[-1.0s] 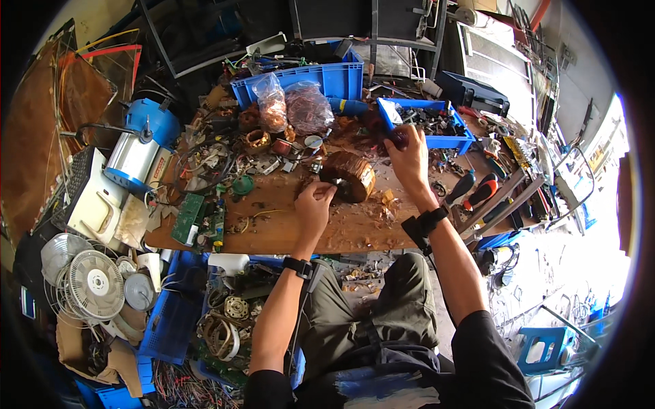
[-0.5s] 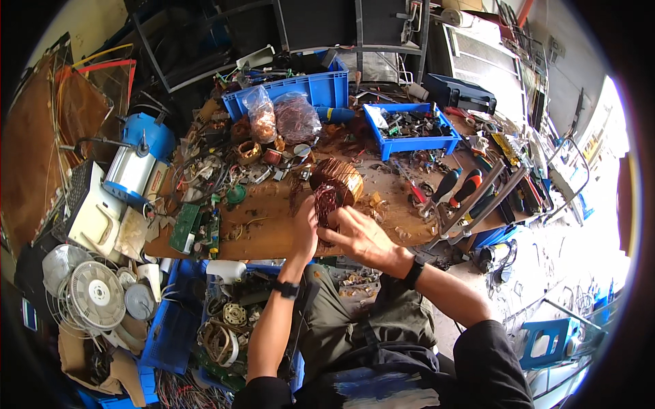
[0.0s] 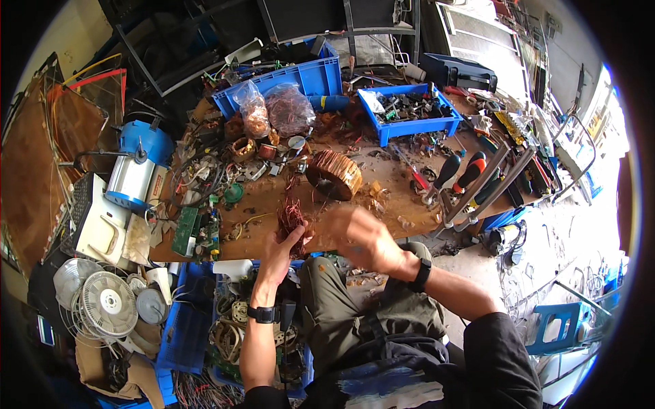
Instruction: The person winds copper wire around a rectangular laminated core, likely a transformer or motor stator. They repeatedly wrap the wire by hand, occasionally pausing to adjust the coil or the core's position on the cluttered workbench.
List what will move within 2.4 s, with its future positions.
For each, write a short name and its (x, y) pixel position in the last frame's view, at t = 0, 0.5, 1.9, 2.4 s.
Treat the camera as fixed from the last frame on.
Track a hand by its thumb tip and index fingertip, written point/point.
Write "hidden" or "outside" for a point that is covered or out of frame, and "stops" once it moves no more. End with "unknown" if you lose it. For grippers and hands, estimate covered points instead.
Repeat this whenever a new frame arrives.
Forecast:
dark red copper wire bundle: (294, 225) (310, 240) (325, 225) (311, 207)
left hand: (301, 226)/(303, 219) (323, 229)/(314, 214) (338, 206)/(325, 212) (323, 221)/(303, 194)
right hand: (339, 242)/(329, 224) (329, 243)/(332, 235) (325, 193)/(348, 149) (330, 186)/(353, 148)

